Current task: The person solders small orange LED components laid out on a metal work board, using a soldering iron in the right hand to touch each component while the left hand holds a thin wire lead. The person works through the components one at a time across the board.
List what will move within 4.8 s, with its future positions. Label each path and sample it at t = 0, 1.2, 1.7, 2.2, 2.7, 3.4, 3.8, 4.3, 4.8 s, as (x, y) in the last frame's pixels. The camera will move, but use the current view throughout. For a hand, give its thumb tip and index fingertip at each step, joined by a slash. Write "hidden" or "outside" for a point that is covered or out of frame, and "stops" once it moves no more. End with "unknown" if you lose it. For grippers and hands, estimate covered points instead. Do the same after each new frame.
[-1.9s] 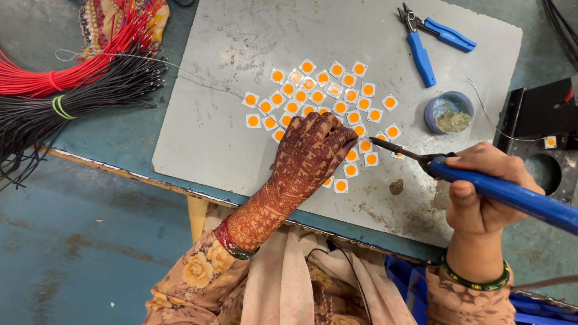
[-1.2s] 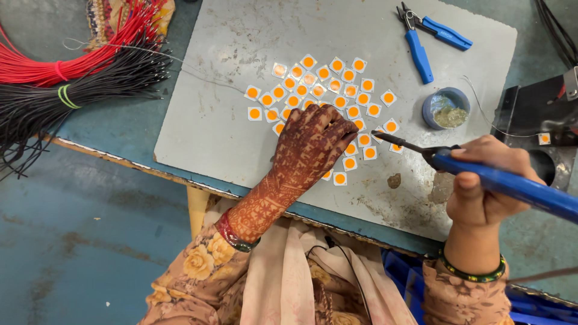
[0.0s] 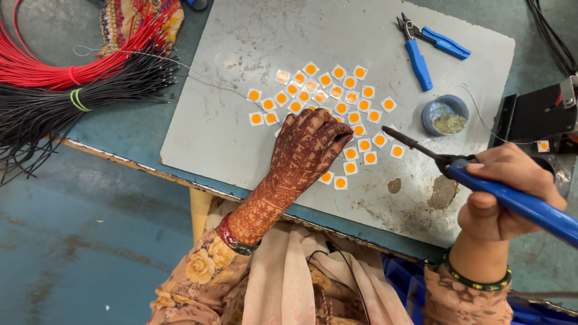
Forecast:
blue-handled soldering iron: (479, 182) (454, 188) (455, 192) (447, 193) (438, 199) (455, 188) (438, 190) (427, 192) (447, 209)
thin silver solder wire: (199, 74) (197, 71) (194, 77) (192, 77) (190, 78) (188, 78) (187, 78) (181, 78) (177, 83)
left hand: (348, 140)/(346, 131) (344, 150)/(342, 141) (332, 153)/(330, 143) (330, 150)/(328, 142) (329, 151)/(326, 141) (326, 152)/(324, 145) (326, 154)/(322, 146) (321, 153)/(318, 145) (326, 161)/(322, 153)
right hand: (472, 200)/(492, 164) (431, 196)/(443, 171) (447, 208)/(458, 175) (426, 203)/(439, 173) (412, 206)/(427, 180) (444, 204)/(464, 173) (425, 202)/(437, 173) (410, 199)/(421, 171) (437, 226)/(462, 190)

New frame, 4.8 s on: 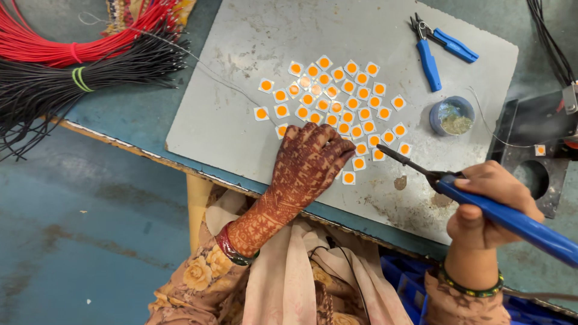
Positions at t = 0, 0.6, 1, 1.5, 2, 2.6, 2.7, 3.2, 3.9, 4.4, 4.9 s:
blue-handled soldering iron: (474, 200) (481, 195) (471, 201) (488, 203) (480, 204) (480, 202) (483, 204) (481, 214) (475, 217) (478, 217) (478, 227)
thin silver solder wire: (208, 68) (226, 66) (224, 68) (218, 68) (227, 67) (228, 66) (229, 66) (229, 68) (223, 77) stops
left hand: (350, 154)/(347, 145) (366, 155)/(364, 146) (364, 152)/(363, 142) (345, 162)/(348, 151) (346, 166)/(350, 156) (357, 160)/(358, 150) (357, 161)/(359, 150) (354, 160)/(356, 152) (347, 175)/(348, 165) (345, 174)/(347, 165) (342, 178)/(354, 166)
right hand: (467, 215)/(486, 183) (470, 207)/(474, 177) (448, 205)/(458, 181) (490, 221)/(510, 194) (471, 219)/(472, 186) (473, 214)/(478, 184) (471, 214)/(475, 184) (470, 224)/(475, 190) (462, 227)/(466, 193) (475, 232)/(481, 199) (478, 243)/(477, 206)

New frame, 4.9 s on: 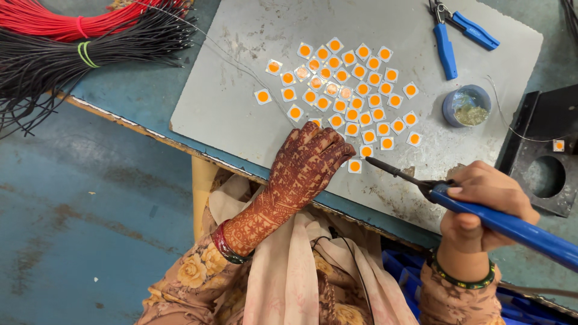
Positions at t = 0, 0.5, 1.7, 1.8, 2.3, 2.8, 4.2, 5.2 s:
blue-handled soldering iron: (471, 210) (468, 211) (472, 217) (473, 217) (462, 210) (458, 208) (471, 242) (459, 246)
thin silver solder wire: (219, 48) (220, 46) (217, 49) (218, 47) (218, 49) (222, 50) (220, 76) (190, 74)
left hand: (336, 161)/(349, 148) (339, 160)/(352, 151) (337, 158)/(346, 148) (335, 160)/(344, 151) (329, 163)/(340, 155) (332, 163)/(342, 153) (338, 190)/(353, 176) (321, 171)/(317, 162)
right hand: (469, 226)/(472, 190) (458, 224)/(462, 188) (472, 234)/(477, 198) (471, 232)/(474, 197) (458, 225)/(458, 191) (450, 223)/(452, 188) (464, 253)/(469, 217) (449, 259)/(460, 220)

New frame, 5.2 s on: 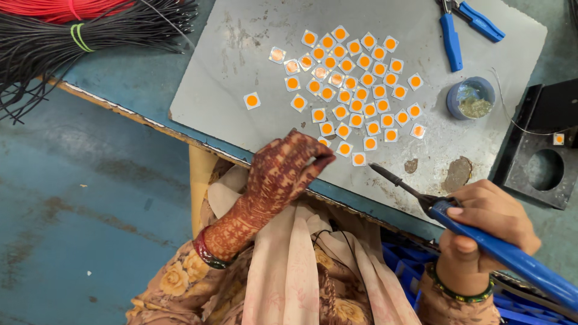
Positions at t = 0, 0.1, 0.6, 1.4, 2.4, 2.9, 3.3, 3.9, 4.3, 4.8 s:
blue-handled soldering iron: (471, 231) (472, 229) (459, 175) (456, 170) (451, 182) (446, 183) (453, 176) (442, 180) (415, 213) (432, 192)
thin silver solder wire: (198, 56) (195, 66) (193, 59) (208, 49) (206, 58) (207, 59) (195, 64) (184, 64) (174, 64) (163, 65)
left hand: (330, 159)/(326, 150) (320, 153)/(317, 143) (326, 149)/(330, 137) (332, 137)/(342, 125) (327, 148)/(329, 139) (326, 147)/(329, 137) (308, 134)/(306, 123) (303, 132)/(307, 122) (297, 133)/(299, 123) (292, 138)/(295, 127)
right hand: (463, 244)/(470, 206) (467, 243)/(477, 207) (464, 191)/(497, 167) (453, 180)/(457, 151) (446, 194)/(451, 161) (433, 197)/(438, 162) (469, 200)/(474, 167) (433, 191)/(439, 160) (394, 222)/(404, 184) (433, 212)/(432, 172)

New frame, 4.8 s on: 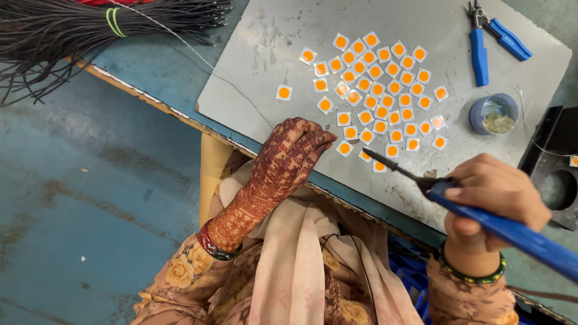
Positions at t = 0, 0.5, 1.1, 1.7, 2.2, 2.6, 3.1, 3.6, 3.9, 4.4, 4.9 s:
blue-handled soldering iron: (471, 211) (458, 218) (435, 233) (477, 194) (457, 160) (450, 158) (433, 160) (455, 168) (462, 167) (459, 167) (449, 185)
thin silver solder wire: (210, 65) (218, 65) (214, 68) (212, 67) (187, 44) (187, 44) (182, 45) (181, 48) (199, 50) stops
left hand: (326, 145)/(332, 135) (329, 143)/(334, 133) (322, 144)/(331, 135) (328, 141)/(331, 130) (327, 130)/(330, 120) (326, 127)/(329, 117) (322, 125)/(325, 115) (329, 136)/(327, 128) (344, 138)/(344, 127) (347, 136)/(345, 126) (336, 131)/(332, 123)
right hand: (475, 231)/(470, 192) (431, 226)/(440, 189) (402, 242)/(415, 199) (485, 218)/(504, 188) (452, 175)/(474, 154) (442, 172)/(455, 147) (416, 162)/(427, 142) (457, 181)/(469, 151) (447, 173)/(457, 148) (440, 169)/(450, 147) (442, 188)/(452, 165)

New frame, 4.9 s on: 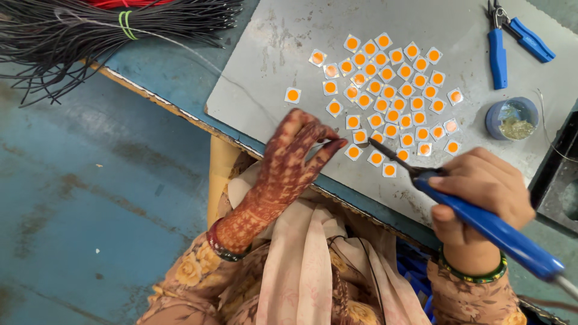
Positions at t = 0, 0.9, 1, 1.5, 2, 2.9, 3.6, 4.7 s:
blue-handled soldering iron: (458, 205) (499, 176) (498, 174) (488, 170) (472, 174) (496, 209) (493, 209) (468, 227)
thin silver solder wire: (201, 60) (214, 85) (215, 83) (213, 79) (204, 80) (221, 81) (224, 80) (219, 85)
left hand: (340, 142)/(336, 135) (363, 137)/(362, 128) (362, 136)/(361, 128) (360, 134)/(359, 124) (350, 131)/(350, 120) (360, 154)/(366, 143) (364, 156)/(369, 144) (361, 148)/(365, 137)
right hand: (450, 209)/(462, 182) (501, 181)/(506, 155) (499, 178)/(504, 153) (483, 179)/(500, 155) (447, 175)/(461, 153) (498, 225)/(515, 196) (497, 225)/(511, 194) (443, 223)/(461, 197)

